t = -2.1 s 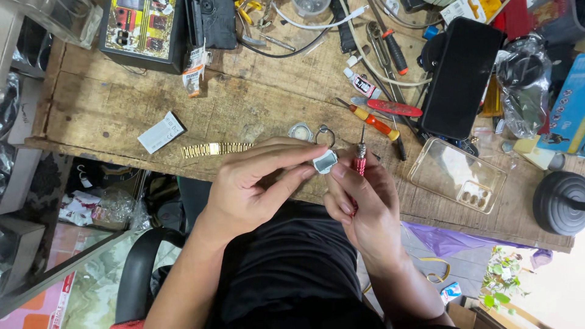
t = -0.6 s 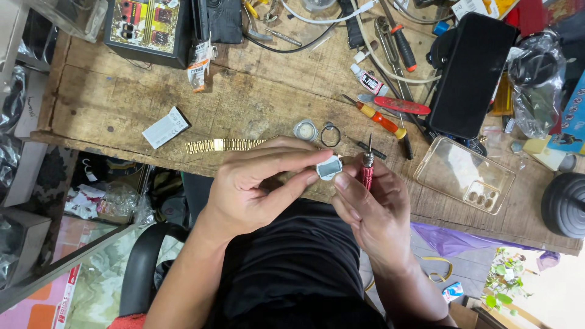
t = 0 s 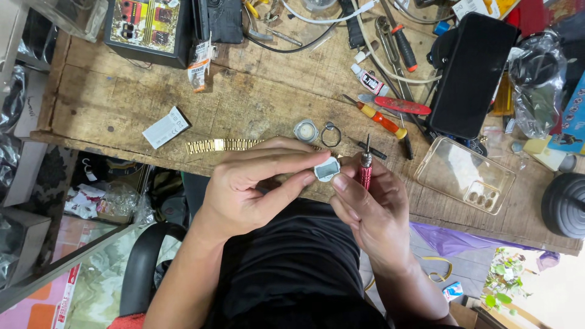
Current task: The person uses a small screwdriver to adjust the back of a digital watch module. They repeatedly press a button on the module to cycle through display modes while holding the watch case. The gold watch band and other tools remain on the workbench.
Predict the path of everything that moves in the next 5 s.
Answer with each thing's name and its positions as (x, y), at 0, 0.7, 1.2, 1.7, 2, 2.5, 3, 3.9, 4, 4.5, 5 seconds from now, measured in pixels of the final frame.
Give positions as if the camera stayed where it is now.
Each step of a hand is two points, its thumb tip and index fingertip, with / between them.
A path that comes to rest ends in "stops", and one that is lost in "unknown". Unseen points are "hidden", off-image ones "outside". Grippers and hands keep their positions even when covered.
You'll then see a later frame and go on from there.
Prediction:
small red metal screwdriver: (366, 172) (367, 175) (365, 176) (370, 179) (371, 177) (368, 179) (368, 179) (368, 181) (368, 181) (369, 181) (374, 181)
left hand: (313, 176)/(325, 156) (315, 185)/(327, 157) (311, 183)/(326, 162) (315, 183)/(328, 165) (314, 183)/(327, 164) (313, 184)/(326, 163) (311, 182)/(327, 163) (312, 182)/(328, 166) (311, 182)/(326, 165) (322, 194)/(334, 162) (323, 182)/(322, 152)

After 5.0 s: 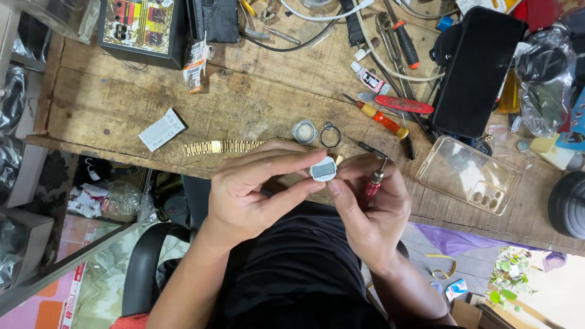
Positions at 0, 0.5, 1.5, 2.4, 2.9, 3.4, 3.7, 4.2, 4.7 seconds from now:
white digital watch module: (323, 169) (323, 163) (319, 159) (320, 160) (318, 159) (321, 158) (320, 159) (319, 156) (316, 151)
small red metal screwdriver: (375, 183) (369, 179) (364, 180) (361, 174) (357, 173) (355, 169) (356, 171) (356, 170) (365, 135)
left hand: (322, 185)/(321, 155) (322, 178)/(322, 149) (315, 170)/(319, 145) (314, 169)/(319, 147) (311, 169)/(318, 145) (315, 169)/(321, 139) (314, 171)/(320, 143) (314, 168)/(318, 141) (313, 166)/(315, 137)
right hand: (334, 181)/(347, 178) (331, 176)/(342, 170) (330, 172)/(343, 168) (327, 173)/(341, 163) (326, 173)/(341, 163) (325, 177)/(344, 152) (326, 173)/(343, 167) (326, 174)/(343, 157) (360, 136)/(360, 116)

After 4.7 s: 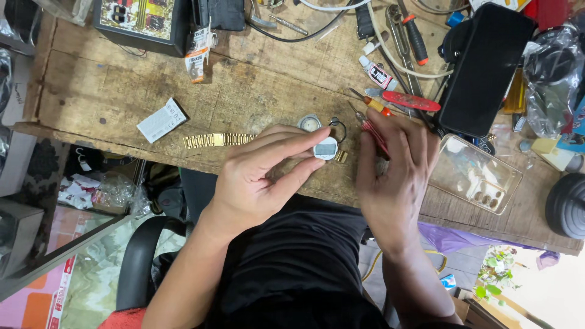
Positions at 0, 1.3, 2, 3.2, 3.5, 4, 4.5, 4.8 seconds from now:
white digital watch module: (325, 148) (335, 152) (336, 152) (337, 153) (338, 151) stops
small red metal screwdriver: (374, 133) (400, 125) stops
left hand: (322, 163)/(326, 133) (328, 168)/(323, 147) (329, 169)/(326, 146) (330, 168)/(326, 151) (330, 164)/(328, 149) (334, 161)/(330, 149) stops
right hand: (369, 133)/(369, 113) (334, 163)/(342, 143) (335, 164)/(341, 142) (335, 167)/(341, 142) (335, 165)/(346, 138) (335, 165)/(350, 139) stops

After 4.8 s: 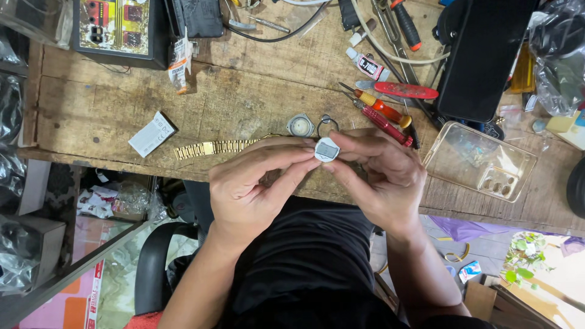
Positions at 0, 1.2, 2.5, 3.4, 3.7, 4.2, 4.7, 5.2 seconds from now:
white digital watch module: (327, 150) (327, 150) (320, 151) (320, 153) (319, 153) stops
left hand: (318, 164)/(315, 155) (319, 164)/(315, 155) (316, 169)/(317, 141) (316, 171)/(313, 141) (314, 172)/(312, 142) (313, 173)/(311, 143) (312, 174)/(311, 147) (310, 174)/(312, 149)
right hand: (325, 166)/(338, 138) (324, 166)/(337, 139) (326, 169)/(351, 136) (328, 170)/(347, 150) (327, 170)/(345, 152) (327, 171)/(343, 152) stops

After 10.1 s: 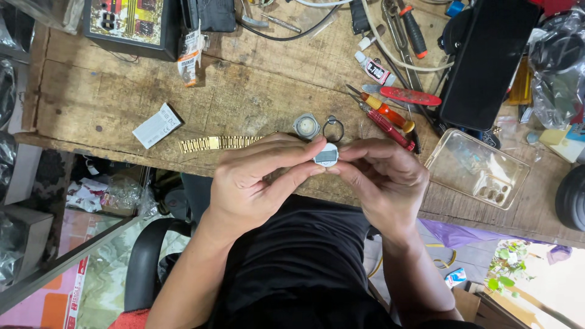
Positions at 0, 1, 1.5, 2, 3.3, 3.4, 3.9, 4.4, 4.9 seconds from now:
white digital watch module: (326, 155) (328, 153) (329, 161) (329, 160) (341, 153) stops
left hand: (320, 169)/(322, 146) (320, 171)/(323, 141) (319, 176)/(321, 152) (323, 172)/(324, 148) (331, 171)/(325, 155) (330, 171)/(324, 155) (330, 171)/(323, 157) (328, 172)/(321, 160) (330, 174)/(324, 161)
right hand: (332, 172)/(347, 156) (335, 173)/(358, 156) (333, 177)/(352, 164) (333, 175)/(351, 161) (336, 173)/(358, 148) (335, 172)/(357, 148) (336, 174)/(357, 149) (336, 174)/(354, 148) (336, 177)/(356, 153)

